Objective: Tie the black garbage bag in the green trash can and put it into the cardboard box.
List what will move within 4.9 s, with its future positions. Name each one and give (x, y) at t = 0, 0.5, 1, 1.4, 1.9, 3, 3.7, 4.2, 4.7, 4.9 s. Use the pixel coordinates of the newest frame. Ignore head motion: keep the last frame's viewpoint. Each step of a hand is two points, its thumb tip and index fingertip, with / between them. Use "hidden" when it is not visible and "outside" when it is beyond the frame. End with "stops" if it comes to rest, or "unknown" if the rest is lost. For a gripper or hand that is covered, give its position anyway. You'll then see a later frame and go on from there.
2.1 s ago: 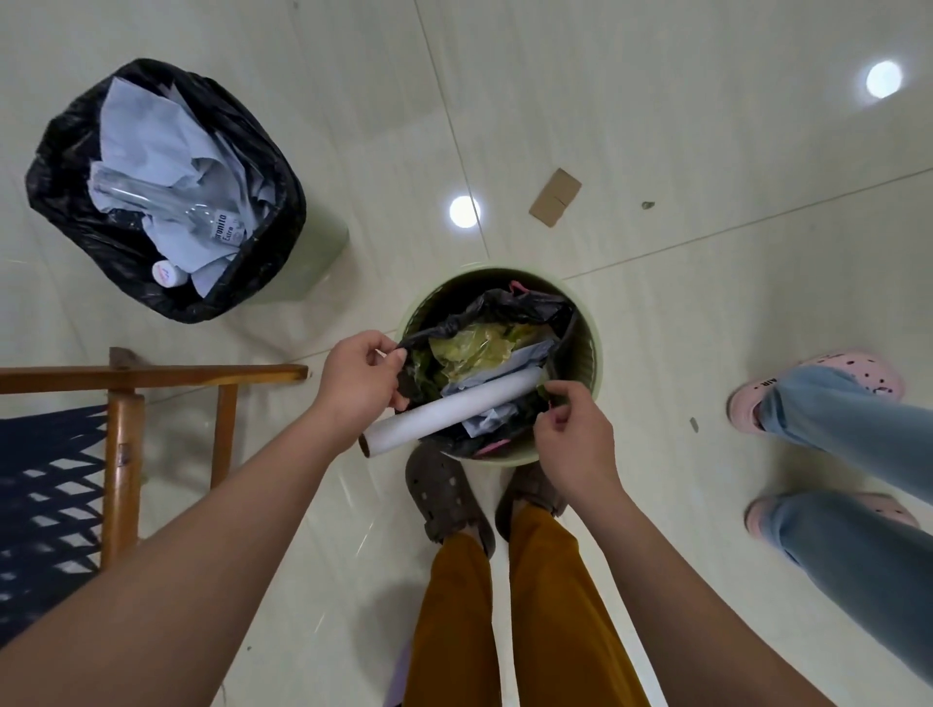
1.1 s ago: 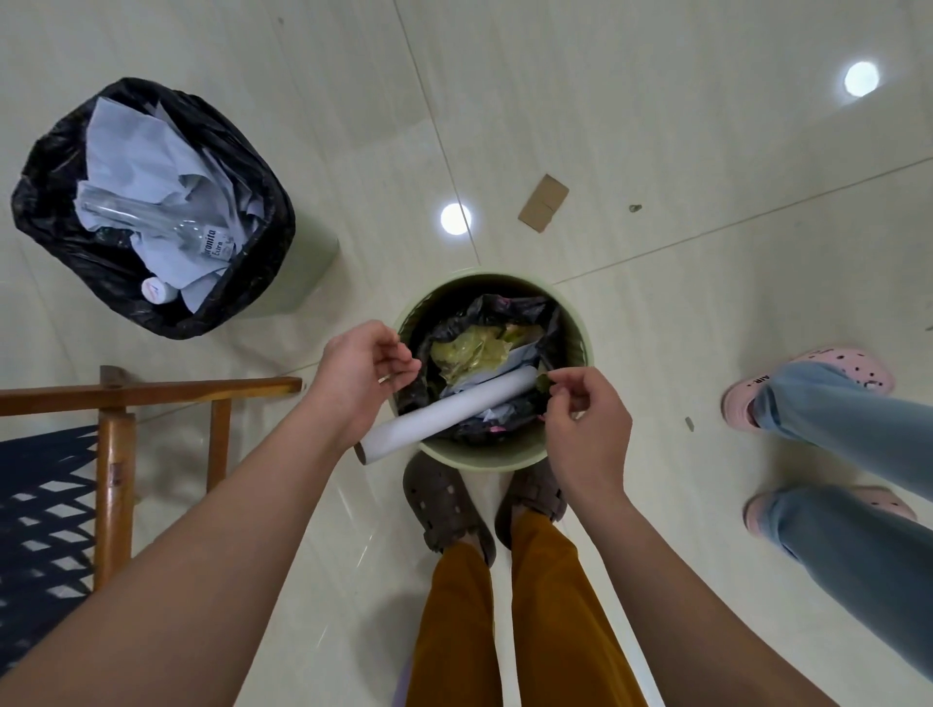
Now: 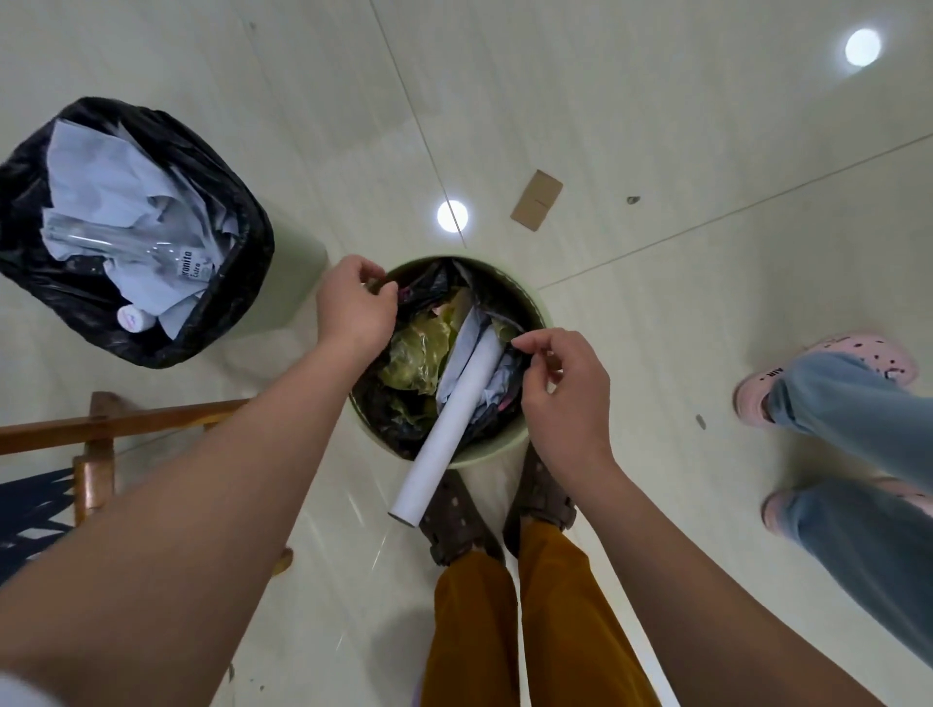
filled black garbage bag with pink drawstring: (443, 361) (450, 372) (440, 391) (425, 392) (403, 395) (425, 370) (413, 387) stops
left hand: (386, 275)/(380, 272) (406, 353)/(395, 296) (387, 359)/(383, 370) (354, 381)/(357, 400) (356, 409)/(353, 426) (485, 394)/(494, 340) (448, 369)/(458, 396) (431, 383)/(415, 395) (411, 397)/(413, 399) (410, 382)/(409, 389)
right hand: (541, 359)/(517, 340) (502, 405)/(517, 407) (502, 399)/(495, 422) (506, 418)/(492, 434) (490, 420)/(491, 453) (487, 380)/(466, 371) (457, 374)/(443, 368) (480, 379)/(474, 386) (445, 353)/(425, 347) (440, 344)/(443, 402)

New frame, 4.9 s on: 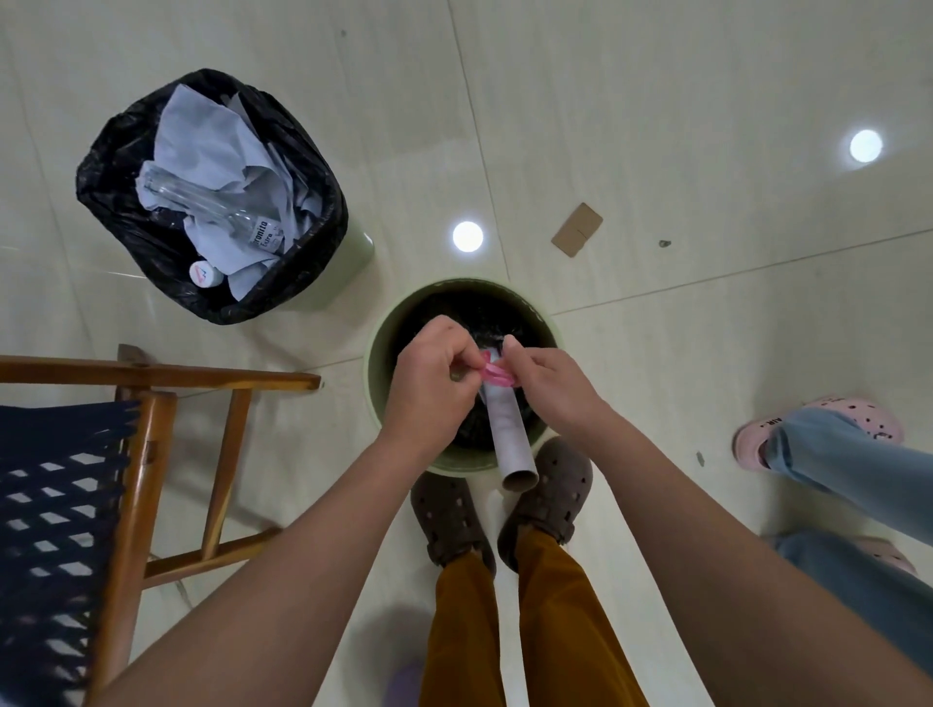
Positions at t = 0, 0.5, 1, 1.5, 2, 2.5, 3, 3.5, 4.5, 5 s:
left hand: (473, 368)/(474, 372) (447, 357)/(446, 359) (439, 370)/(441, 399) (460, 333)/(463, 361) (510, 396)/(516, 382) (493, 378)/(508, 385) (480, 370)/(486, 365) (473, 382)/(459, 376) (478, 382)/(486, 368) (451, 392)/(446, 398)
right hand: (504, 337)/(497, 392) (542, 338)/(533, 354) (583, 344)/(550, 350) (575, 360)/(574, 358) (542, 317)/(528, 344) (513, 370)/(493, 365) (492, 382)/(496, 365) (490, 375)/(484, 366) (490, 380)/(492, 376) (546, 386)/(524, 375)

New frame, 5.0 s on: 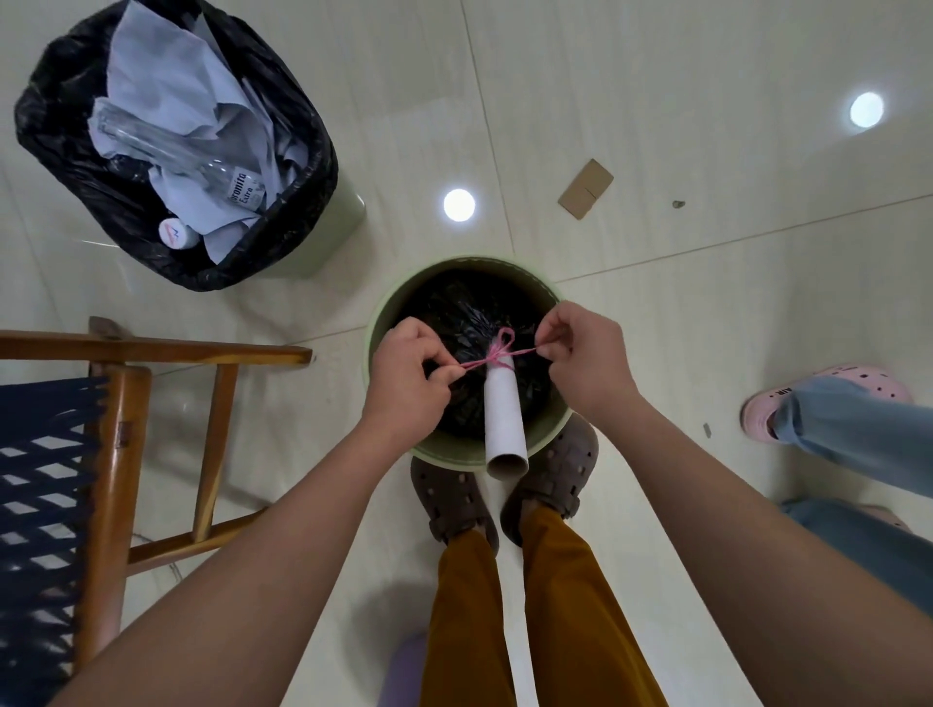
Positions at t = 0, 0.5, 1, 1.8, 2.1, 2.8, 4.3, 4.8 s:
filled black garbage bag with pink drawstring: (469, 359) (475, 357) (472, 364) (482, 397) (484, 502) hidden hidden hidden
left hand: (458, 363)/(453, 370) (452, 383)/(443, 321) (449, 369)/(446, 372) (421, 399)/(415, 416) (383, 471)/(365, 523) unknown
right hand: (561, 355)/(538, 343) (533, 398)/(544, 356) (541, 386)/(532, 379) (574, 422)/(580, 424) (663, 494)/(687, 511) unknown

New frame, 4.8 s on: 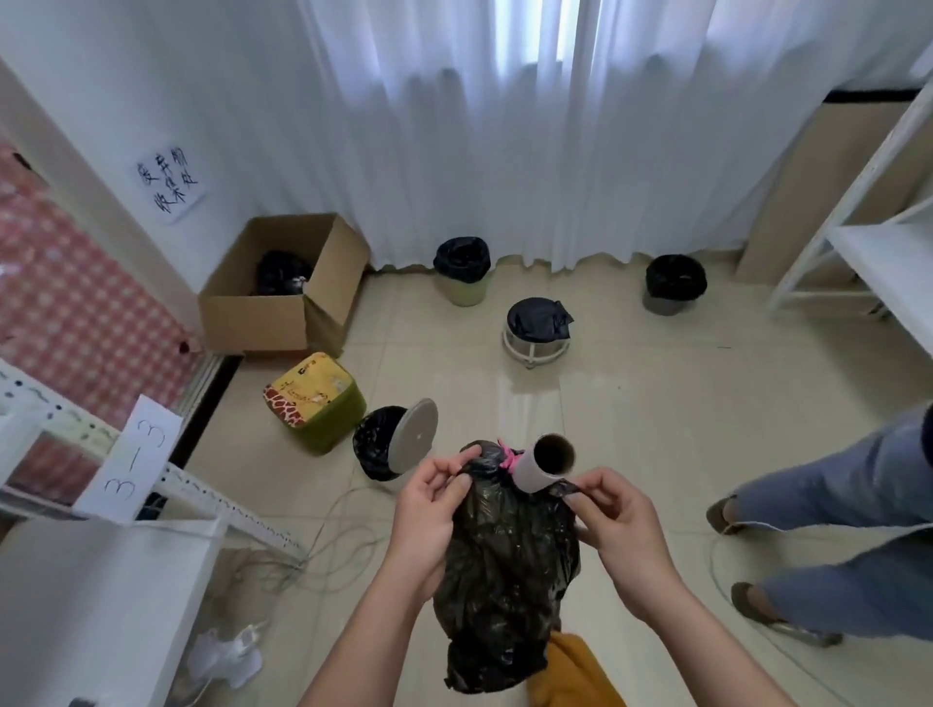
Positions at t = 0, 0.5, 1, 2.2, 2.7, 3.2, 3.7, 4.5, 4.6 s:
filled black garbage bag with pink drawstring: (504, 561) (470, 358) (453, 262) (316, 178) (279, 171) (294, 220) (317, 248) stops
left hand: (466, 478)/(465, 479) (445, 285)/(446, 276) (419, 210)/(416, 205) (279, 146)/(280, 144) (245, 146)/(244, 141) (270, 210)/(267, 205) (287, 249)/(284, 251) (299, 228)/(282, 220) (303, 226)/(288, 217)
right hand: (564, 495)/(564, 500) (506, 312)/(504, 306) (476, 215)/(479, 208) (319, 137)/(318, 130) (279, 136)/(278, 130) (294, 195)/(289, 187) (317, 227)/(305, 225) (316, 217)/(308, 200) (324, 216)/(316, 197)

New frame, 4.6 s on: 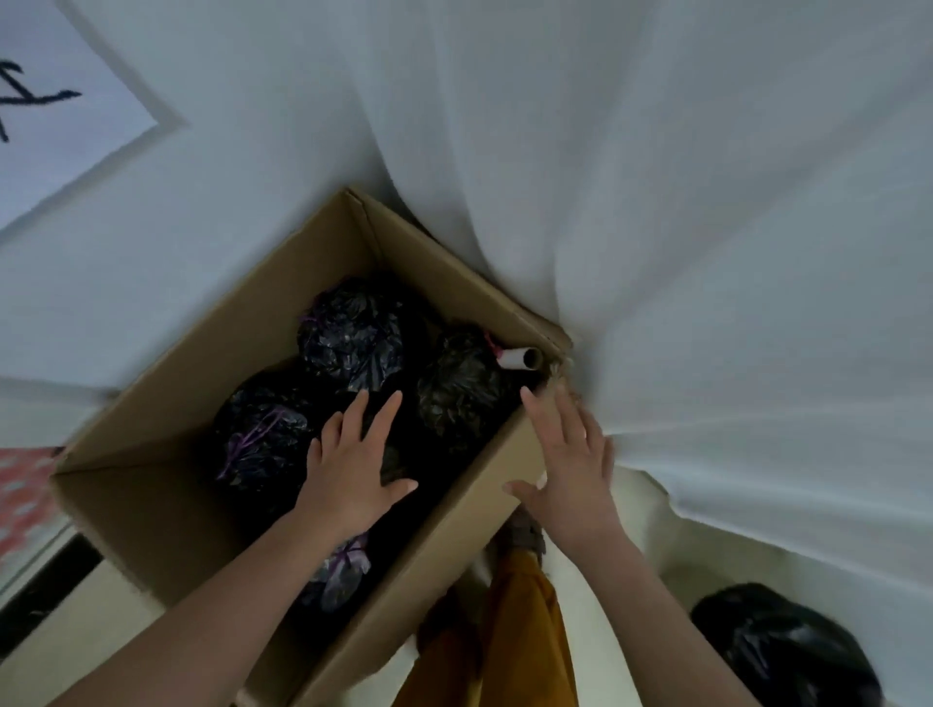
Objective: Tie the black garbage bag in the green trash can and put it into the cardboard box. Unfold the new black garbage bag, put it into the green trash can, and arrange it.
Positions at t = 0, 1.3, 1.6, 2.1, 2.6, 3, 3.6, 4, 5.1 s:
left hand: (417, 472)/(395, 386) outside outside outside outside outside unknown
right hand: (505, 475)/(530, 382) outside outside outside outside outside unknown

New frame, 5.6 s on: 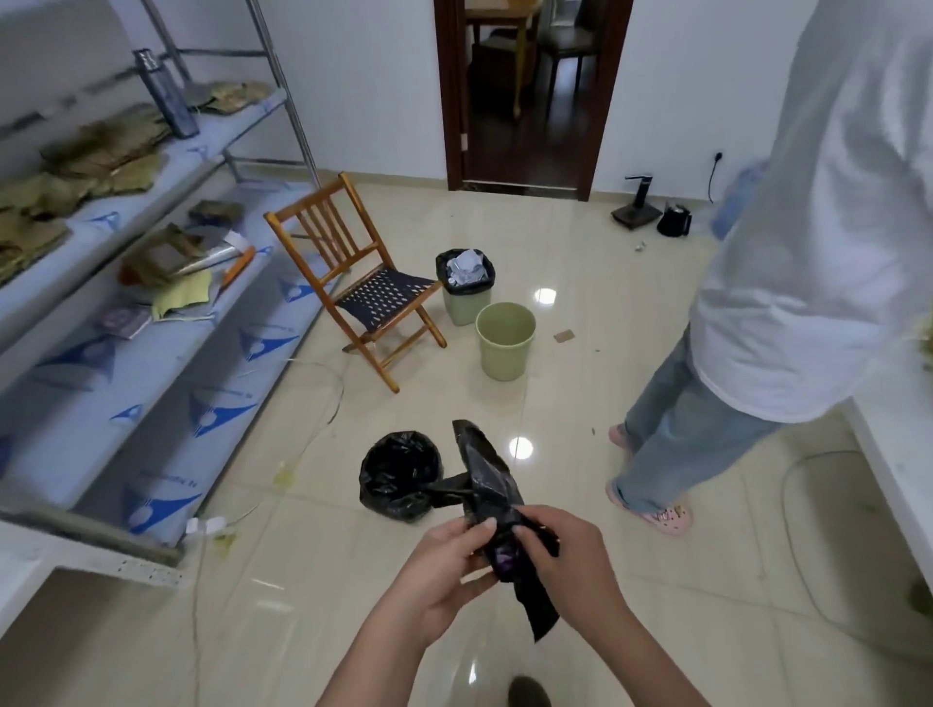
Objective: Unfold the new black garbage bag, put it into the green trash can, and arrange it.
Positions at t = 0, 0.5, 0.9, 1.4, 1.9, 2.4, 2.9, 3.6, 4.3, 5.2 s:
new black garbage bag with purple drawstring: (499, 518) (452, 315) (481, 247) (515, 180) (522, 171) (521, 151) (528, 141) (533, 124) (545, 129) (543, 126)
left hand: (496, 526)/(508, 524) (446, 337)/(463, 322) (480, 251)/(488, 245) (513, 179)/(512, 177) (496, 168)/(495, 169) (512, 157)/(514, 158) (504, 125)/(507, 128) (532, 99)/(526, 111) (538, 133)/(540, 130) (533, 121)/(528, 120)
right hand: (517, 532)/(497, 517) (453, 336)/(456, 315) (490, 253)/(485, 240) (525, 177)/(519, 164) (548, 180)/(542, 175) (527, 155)/(525, 151) (549, 153)/(563, 155) (557, 122)/(547, 126) (566, 136)/(554, 136) (564, 135)/(561, 134)

